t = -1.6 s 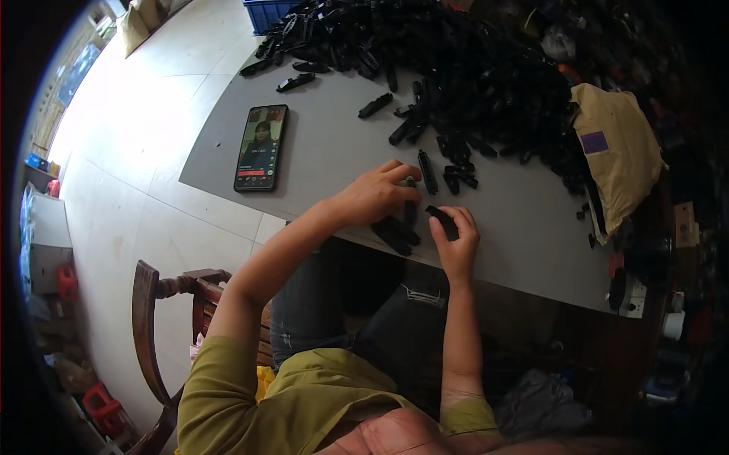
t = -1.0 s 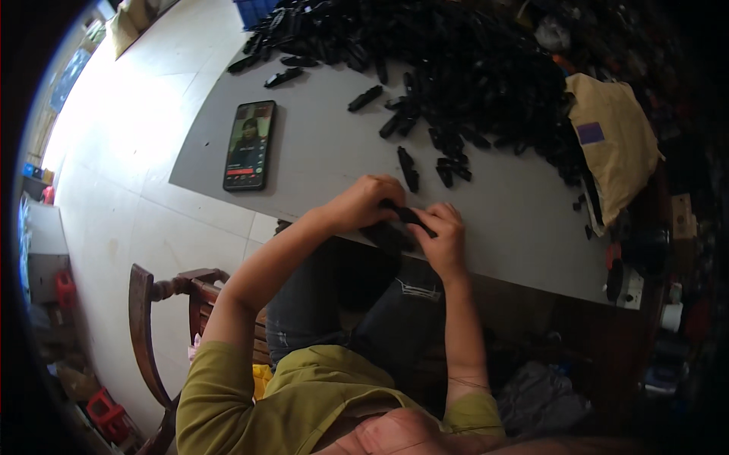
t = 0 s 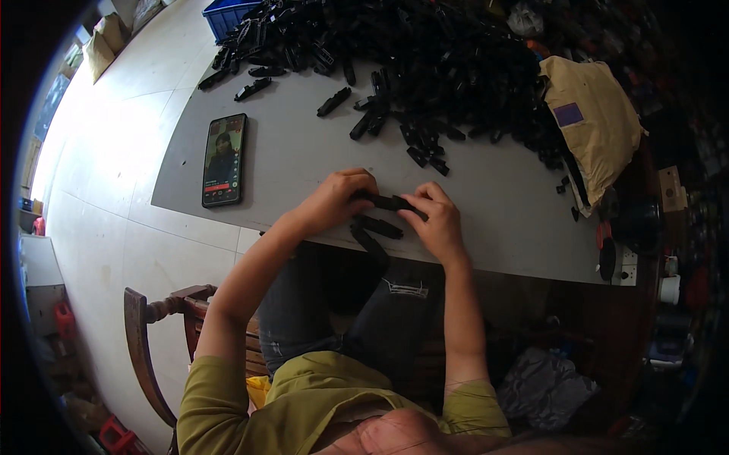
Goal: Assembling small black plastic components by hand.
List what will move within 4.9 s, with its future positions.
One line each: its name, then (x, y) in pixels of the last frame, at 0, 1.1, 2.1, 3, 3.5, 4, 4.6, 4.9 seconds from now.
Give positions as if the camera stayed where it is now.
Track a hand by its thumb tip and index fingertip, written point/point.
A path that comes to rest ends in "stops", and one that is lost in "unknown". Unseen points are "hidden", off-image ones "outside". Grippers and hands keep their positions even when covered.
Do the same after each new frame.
long black plastic part: (378, 201) (380, 216) (380, 216) (380, 216) (380, 216) hidden hidden hidden
long black plastic part: (361, 126) (379, 192) hidden hidden hidden hidden hidden hidden
long black plastic part: hidden (377, 123) (369, 106) (386, 169) (384, 170) (345, 210) stops
long black plastic part: hidden hidden hidden (372, 102) (372, 102) (372, 102) (379, 169) (374, 173)
small black plastic clip: hidden (410, 194) (433, 176) (416, 175) (411, 177) hidden hidden hidden
small black plastic clip: hidden hidden hidden (370, 198) (370, 198) (387, 193) (411, 173) (413, 180)
left hand: (368, 208)/(374, 194) (369, 194)/(382, 181) (368, 114)/(363, 104) (371, 176)/(382, 162) (369, 178)/(373, 164) (364, 134)/(364, 123) (365, 171)/(366, 161) (365, 178)/(370, 165)
right hand: (403, 213)/(404, 194) (404, 200)/(409, 185) (422, 178)/(432, 175) (405, 177)/(412, 163) (394, 183)/(397, 169) (384, 200)/(380, 184) (405, 174)/(404, 154) (408, 183)/(407, 164)

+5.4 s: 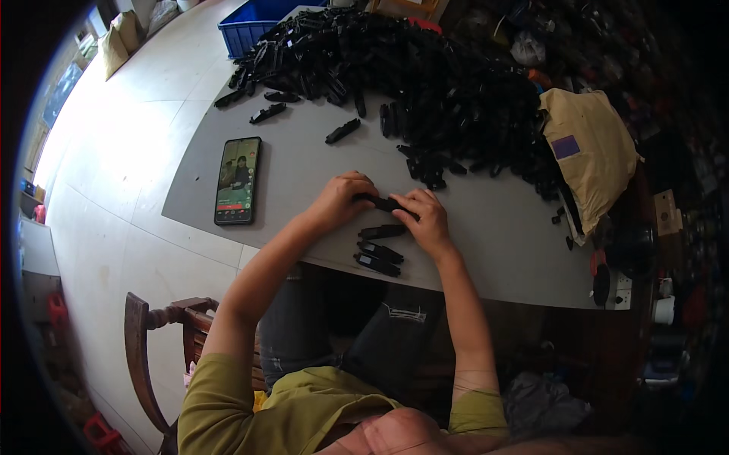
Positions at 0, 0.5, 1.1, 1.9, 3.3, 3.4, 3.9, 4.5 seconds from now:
long black plastic part: (382, 204) (369, 230) stops
long black plastic part: (343, 131) (343, 137) (380, 195) (381, 225) (381, 225) (381, 225) hidden hidden
long black plastic part: hidden hidden hidden (415, 175) (391, 193) (392, 194) (388, 198) (390, 207)
small black plastic clip: hidden hidden hidden hidden (437, 181) (438, 182) (416, 206) (412, 210)
left hand: (368, 209)/(375, 196) (345, 146)/(346, 130) (374, 200)/(380, 188) (406, 169)/(415, 156) (381, 195)/(388, 184) (382, 195)/(388, 184) (375, 199)/(384, 189) (375, 205)/(384, 196)
right hand: (393, 213)/(392, 195) (406, 174)/(409, 163) (399, 203)/(403, 190) (437, 187)/(442, 176) (432, 187)/(439, 177) (434, 187)/(441, 175) (408, 210)/(412, 195) (405, 218)/(411, 202)

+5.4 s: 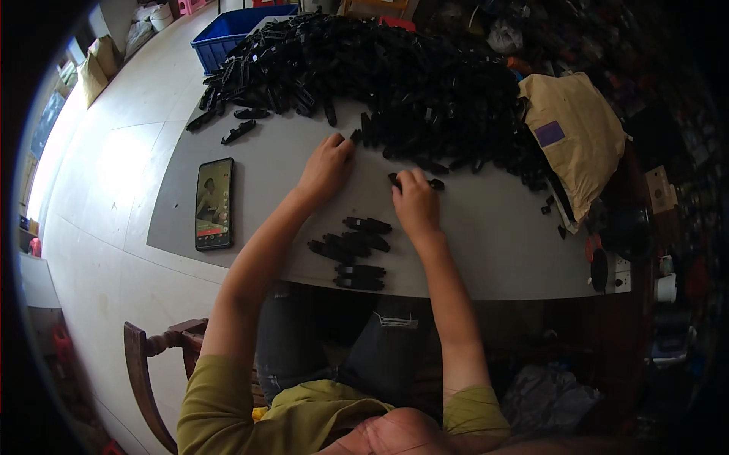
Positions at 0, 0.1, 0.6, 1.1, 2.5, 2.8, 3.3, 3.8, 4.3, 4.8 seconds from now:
long black plastic part: (353, 141) (356, 168) (364, 195) (362, 203) (368, 216) (368, 216) (368, 216) (368, 216) (368, 216) hidden
long black plastic part: hidden (359, 138) (359, 138) (359, 138) (379, 193) (376, 195) (383, 207) (383, 207) (383, 207) hidden
long black plastic part: hidden hidden hidden hidden (428, 164) (428, 164) (434, 169) (388, 183) (390, 189) hidden
small black plastic clip: (395, 181) (400, 175) (392, 185) (397, 207) hidden hidden hidden hidden hidden hidden
left hand: (349, 160)/(349, 149) (344, 179)/(347, 166) (354, 203)/(359, 187) (352, 207)/(358, 195) (370, 201)/(380, 187) (368, 201)/(376, 188) (415, 175)/(430, 162) (388, 189)/(393, 180) (384, 196)/(393, 184) (347, 255)/(355, 251)
right hand: (395, 183)/(400, 179) (399, 184)/(402, 178) (381, 191)/(384, 178) (386, 210)/(391, 197) (391, 202)/(400, 186) (388, 204)/(393, 189) (429, 185)/(434, 175) (408, 194)/(410, 180) (403, 201)/(403, 185) (371, 269)/(367, 251)

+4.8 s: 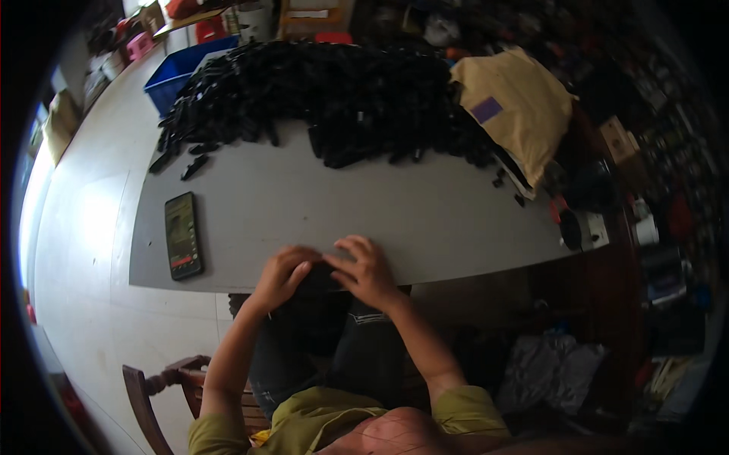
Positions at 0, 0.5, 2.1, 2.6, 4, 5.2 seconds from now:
long black plastic part: hidden hidden hidden (279, 243) (300, 276) (307, 289)
left hand: (309, 261)/(317, 258) (328, 257)/(330, 243) (291, 224)/(287, 179) (283, 253)/(275, 238) (291, 285)/(290, 271) (303, 292)/(305, 276)
right hand: (336, 272)/(328, 255) (479, 157)/(492, 150) (383, 191)/(380, 180) (337, 253)/(342, 235) (346, 231)/(357, 223) (329, 277)/(326, 261)

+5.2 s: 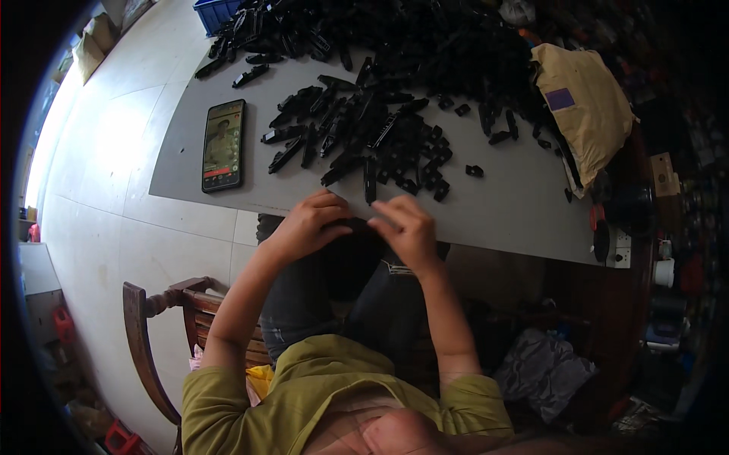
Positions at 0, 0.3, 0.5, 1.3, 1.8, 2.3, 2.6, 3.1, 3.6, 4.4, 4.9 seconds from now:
long black plastic part: (370, 181) (363, 185) (357, 201) hidden hidden hidden hidden hidden hidden hidden hidden
long black plastic part: (341, 172) (341, 172) (341, 172) (341, 172) (355, 196) (358, 211) (371, 216) (371, 216) (371, 216) hidden hidden
long black plastic part: hidden hidden hidden hidden (341, 157) (341, 157) (341, 160) (358, 192) (369, 201) hidden hidden
long black plastic part: (309, 148) (309, 148) (309, 148) (309, 148) (309, 148) (309, 148) (309, 148) (309, 148) (309, 148) (321, 165) (359, 208)
small black plastic clip: hidden (403, 183) (429, 192) (407, 190) (393, 189) (386, 222) hidden hidden hidden hidden hidden
small black plastic clip: hidden hidden hidden hidden hidden hidden hidden hidden hidden (449, 193) (387, 216)
left hand: (346, 227)/(353, 211) (359, 203)/(357, 191) (348, 214)/(352, 201) (348, 207)/(354, 185) (345, 207)/(347, 186) (349, 218)/(355, 203) (350, 182)/(348, 161) (342, 198)/(347, 182) (350, 206)/(359, 191) (321, 182)/(313, 161) (347, 215)/(350, 198)
right hand: (376, 218)/(378, 200) (404, 192)/(404, 179) (427, 189)/(429, 172) (376, 207)/(381, 188) (385, 199)/(392, 176) (374, 225)/(379, 209) (372, 178)/(387, 166) (386, 207)/(392, 191) (387, 214)/(387, 198) (448, 200)/(446, 181) (377, 219)/(380, 200)

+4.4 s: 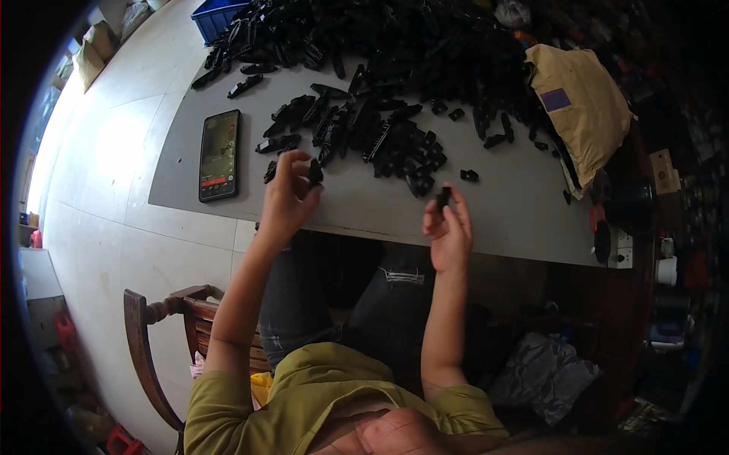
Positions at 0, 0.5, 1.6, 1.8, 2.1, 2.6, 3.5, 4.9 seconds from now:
long black plastic part: (314, 173) (353, 215) hidden hidden hidden hidden hidden hidden
long black plastic part: (272, 169) (272, 169) (360, 210) (362, 210) (360, 213) (362, 218) hidden hidden
small black plastic clip: (443, 198) (381, 223) hidden hidden hidden hidden hidden hidden
small black plastic clip: hidden hidden (434, 184) (436, 193) (389, 207) (388, 227) hidden hidden
left hand: (315, 189)/(306, 169) (342, 222)/(344, 205) (349, 219)/(352, 203) (351, 220)/(354, 204) (351, 221)/(354, 206) (353, 225)/(360, 212) (339, 216)/(342, 200) (325, 186)/(332, 168)
right hand: (442, 204)/(440, 185) (371, 226)/(374, 207) (418, 204)/(426, 186) (428, 199)/(439, 186) (383, 211)/(391, 197) (375, 235)/(380, 219) (387, 208)/(390, 190) (422, 179)/(423, 164)

